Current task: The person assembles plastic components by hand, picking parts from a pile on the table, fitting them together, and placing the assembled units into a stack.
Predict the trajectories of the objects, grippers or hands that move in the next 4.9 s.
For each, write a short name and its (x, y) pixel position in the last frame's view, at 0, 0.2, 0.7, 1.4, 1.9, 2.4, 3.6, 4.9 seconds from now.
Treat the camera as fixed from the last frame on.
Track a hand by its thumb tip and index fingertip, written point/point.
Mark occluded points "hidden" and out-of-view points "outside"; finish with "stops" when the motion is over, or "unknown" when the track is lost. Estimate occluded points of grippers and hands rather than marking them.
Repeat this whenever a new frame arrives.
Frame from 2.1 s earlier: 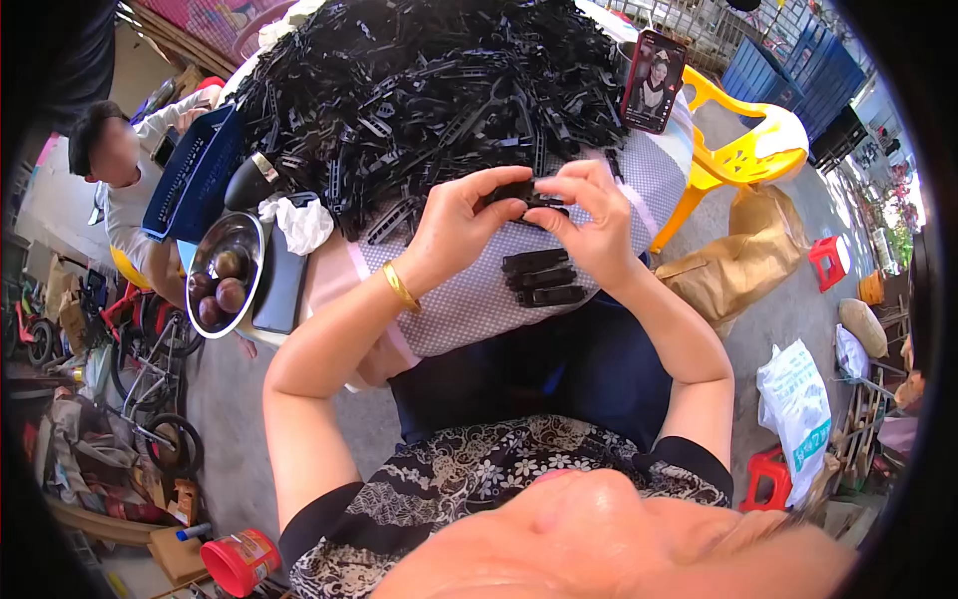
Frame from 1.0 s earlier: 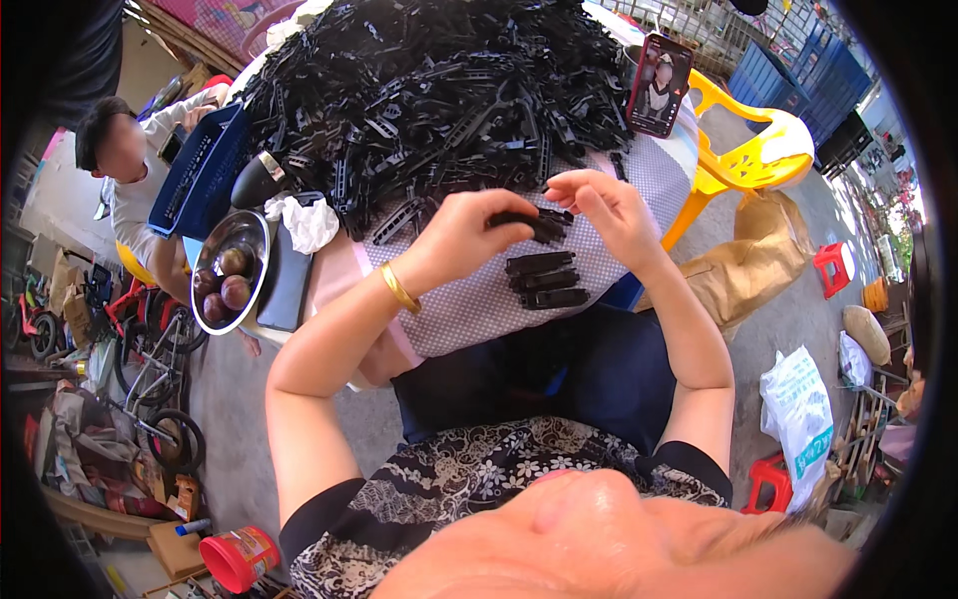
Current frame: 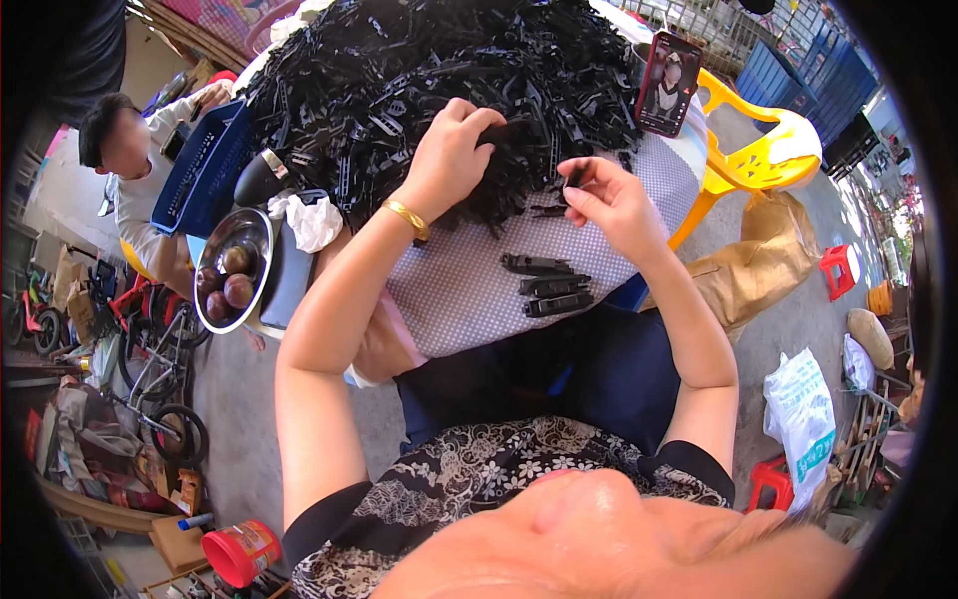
black plastic hair clip: (498, 135) (506, 144) (528, 173) (528, 190) (551, 200) (543, 204) (551, 248) hidden
black plastic hair clip: hidden hidden hidden hidden hidden hidden (543, 191) (548, 223)
left hand: (488, 147)/(493, 119) (492, 145)/(500, 125) (532, 191)/(538, 162) (541, 200)/(542, 175) (531, 209)/(544, 173) (530, 215)/(541, 184) (537, 197)/(541, 172) (538, 236)/(549, 207)
right hand: (568, 190)/(559, 173) (582, 184)/(570, 167) (575, 189)/(567, 172) (556, 203)/(555, 190) (557, 224)/(563, 184) (558, 226)/(559, 196) (561, 202)/(565, 185) (580, 206)/(572, 188)

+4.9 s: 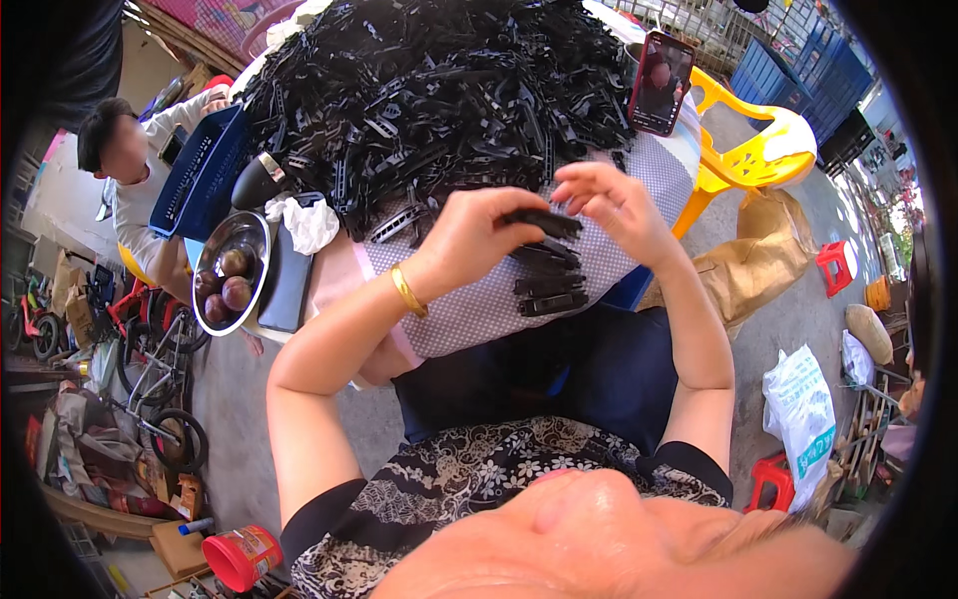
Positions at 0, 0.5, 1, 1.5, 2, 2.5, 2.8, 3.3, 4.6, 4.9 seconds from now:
black plastic hair clip: (542, 223) (557, 249) (557, 249) (557, 249) (557, 249) (557, 249) hidden hidden hidden hidden
black plastic hair clip: hidden (500, 146) (504, 142) (523, 198) (530, 195) (536, 206) (560, 250) (571, 250) hidden hidden
small black plastic clip lever: hidden (558, 199) (567, 181) (551, 197) hidden hidden hidden hidden hidden hidden
black plastic hair clip: hidden hidden hidden hidden hidden hidden hidden (552, 166) (522, 205) (537, 211)
left hand: (533, 236)/(543, 207) (485, 145)/(504, 124) (503, 159)/(497, 141) (535, 212)/(547, 176) (529, 212)/(536, 167) (531, 220)/(545, 186) (552, 267)/(565, 233) (530, 206)/(516, 156) (533, 220)/(537, 190) (530, 222)/(537, 184)
right hand: (574, 205)/(565, 188) (567, 207)/(563, 190) (575, 187)/(572, 155) (558, 208)/(552, 191) (550, 219)/(555, 177) (552, 227)/(559, 196) (562, 167)/(568, 140) (577, 179)/(567, 166) (554, 217)/(555, 200) (548, 235)/(554, 200)

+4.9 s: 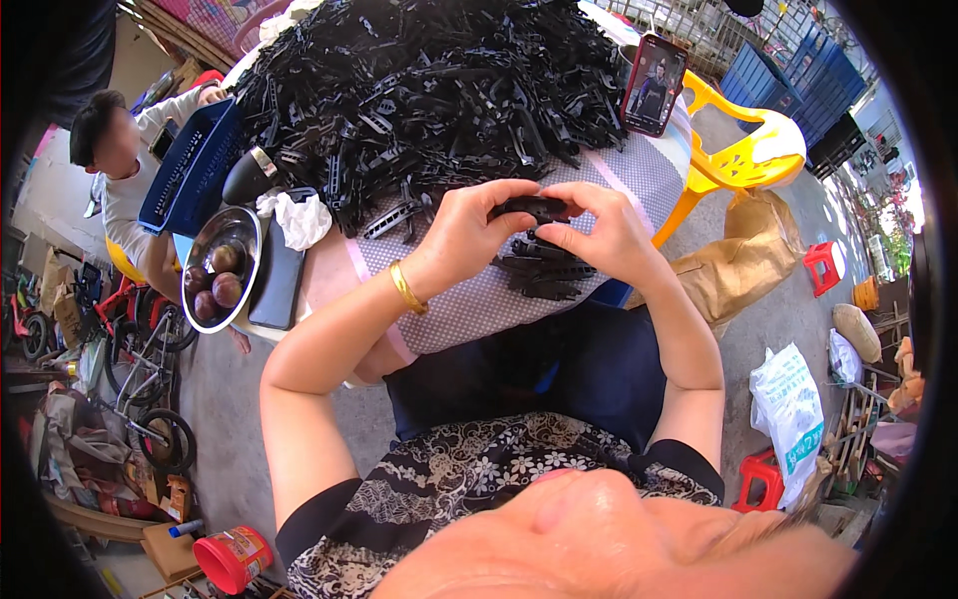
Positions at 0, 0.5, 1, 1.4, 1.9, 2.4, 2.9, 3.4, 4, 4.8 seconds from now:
black plastic hair clip: (531, 208) (537, 202) (551, 259) (562, 275) (562, 275) (562, 275) hidden hidden hidden hidden
black plastic hair clip: hidden hidden hidden (496, 189) (508, 174) (510, 185) (528, 186) (531, 193) (525, 196) (560, 242)
small black plastic clip lever: hidden hidden hidden hidden (568, 151) (541, 189) hidden hidden hidden hidden
left hand: (524, 219)/(532, 181) (535, 222)/(540, 186) (549, 272)/(564, 241) (515, 203)/(519, 166) (484, 160)/(500, 157) (518, 199)/(520, 168) (513, 201)/(517, 164) (514, 207)/(523, 179) (515, 208)/(521, 184) (503, 192)/(507, 157)
right hand: (543, 232)/(549, 197) (547, 224)/(557, 200) (538, 148)/(544, 122) (533, 214)/(521, 199) (574, 157)/(575, 149) (546, 198)/(541, 184) (537, 214)/(541, 173) (541, 217)/(546, 188) (543, 209)/(546, 182) (517, 181)/(514, 173)

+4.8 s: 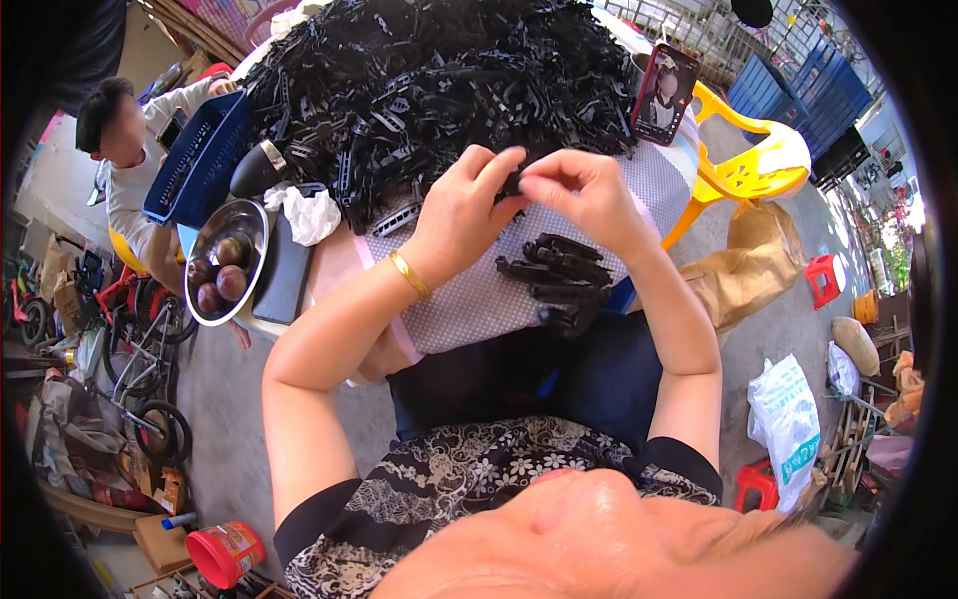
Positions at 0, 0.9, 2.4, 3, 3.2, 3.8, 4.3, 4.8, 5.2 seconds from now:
black plastic hair clip: (512, 183) (519, 190) (573, 270) (561, 316) hidden hidden hidden hidden hidden
black plastic hair clip: hidden hidden hidden (527, 155) (502, 180) (506, 188) (522, 194) (522, 185) (533, 196)
small black plastic clip lever: hidden hidden hidden hidden hidden (574, 191) (547, 192) hidden hidden
left hand: (513, 196)/(518, 161) (514, 204)/(523, 170) (551, 284)/(565, 251) (515, 194)/(523, 155) (502, 192)/(506, 154) (509, 177)/(506, 175) (516, 184)/(530, 184) (520, 200)/(522, 166) (525, 208)/(531, 176)
right hand: (528, 185)/(525, 178) (550, 204)/(543, 190) (560, 155)/(560, 137) (543, 157)/(542, 147) (520, 171)/(514, 170) (578, 198)/(578, 180) (542, 201)/(540, 184) (540, 209)/(543, 170) (545, 217)/(550, 180)

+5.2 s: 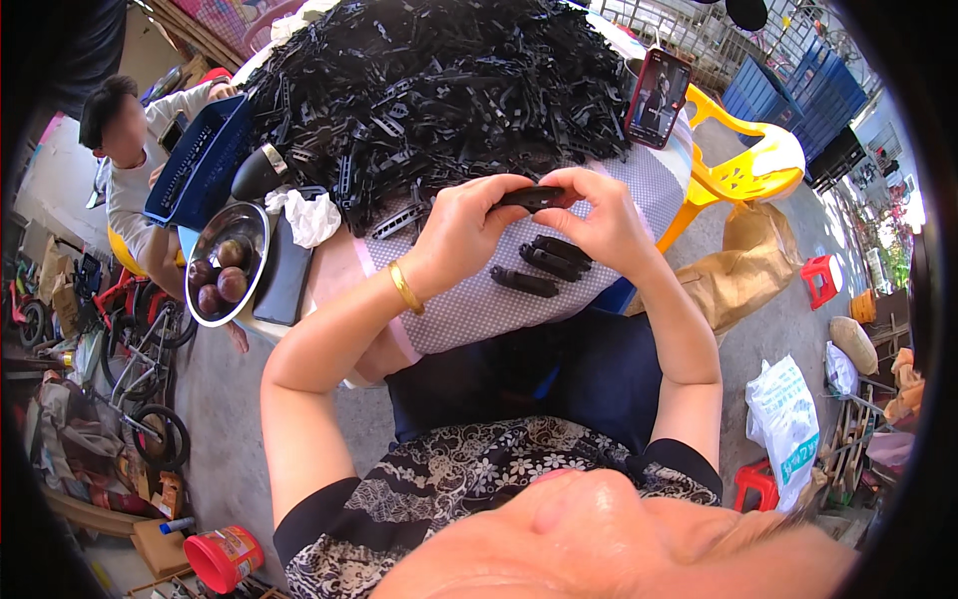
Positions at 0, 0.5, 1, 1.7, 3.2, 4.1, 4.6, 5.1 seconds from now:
black plastic hair clip: (528, 198) (557, 245) hidden hidden hidden hidden hidden hidden
black plastic hair clip: hidden hidden (549, 181) (503, 174) (531, 200) (561, 251) hidden hidden
black plastic hair clip: hidden hidden hidden hidden hidden (569, 128) (487, 152) (484, 165)
left hand: (520, 210)/(526, 178) (540, 257)/(555, 224) (538, 250)/(543, 225) (500, 174)/(507, 163) (522, 215)/(531, 181) (534, 235)/(541, 194) (483, 162)/(485, 141) (478, 153)/(483, 144)
right hand: (540, 218)/(545, 182) (575, 164)/(561, 150) (568, 191)/(573, 183) (539, 181)/(539, 165) (543, 216)/(552, 191) (575, 136)/(578, 124) (516, 166)/(513, 144) (552, 191)/(550, 178)

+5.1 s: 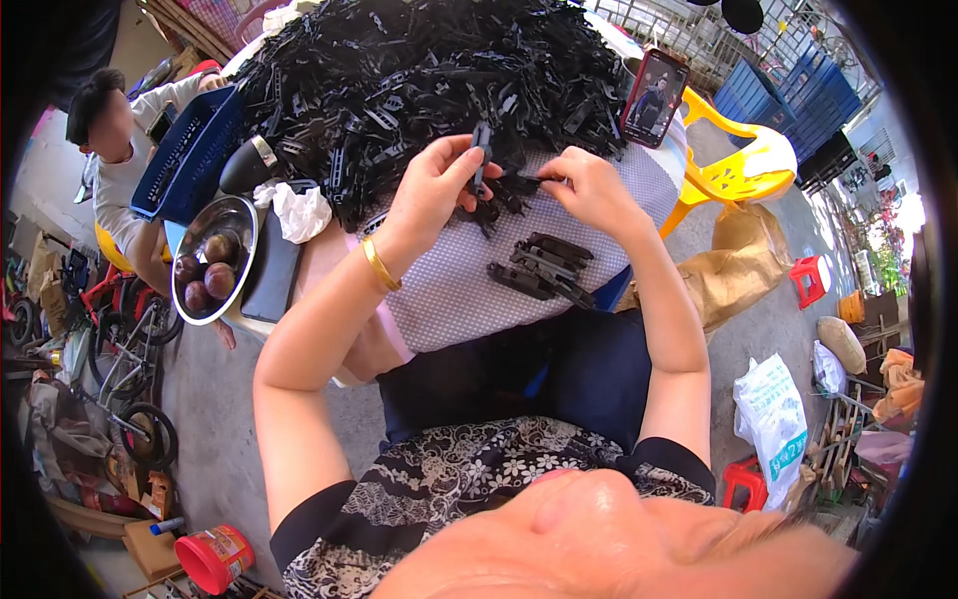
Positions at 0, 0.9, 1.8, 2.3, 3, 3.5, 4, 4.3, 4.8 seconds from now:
black plastic hair clip: (481, 160) (502, 197) (523, 189) (535, 201) (550, 251) (552, 249) (552, 249) (552, 249) hidden
small black plastic clip lever: (536, 180) (538, 207) hidden hidden hidden hidden hidden hidden hidden
black plastic hair clip: hidden hidden hidden hidden (519, 177) (511, 181) (519, 168) (509, 177) (500, 203)
left hand: (476, 148)/(480, 139) (500, 168)/(509, 192) (516, 208)/(519, 179) (519, 211)/(527, 184) (541, 255)/(544, 233) (523, 201)/(517, 164) (500, 199)/(516, 153) (509, 193)/(508, 166) (500, 166)/(522, 188)
right hand: (548, 187)/(546, 175) (535, 209)/(527, 205) (530, 205)/(548, 164) (540, 218)/(543, 191) (524, 189)/(515, 158) (525, 199)/(517, 179) (515, 166)/(516, 177) (560, 139)/(553, 143) (526, 208)/(518, 191)

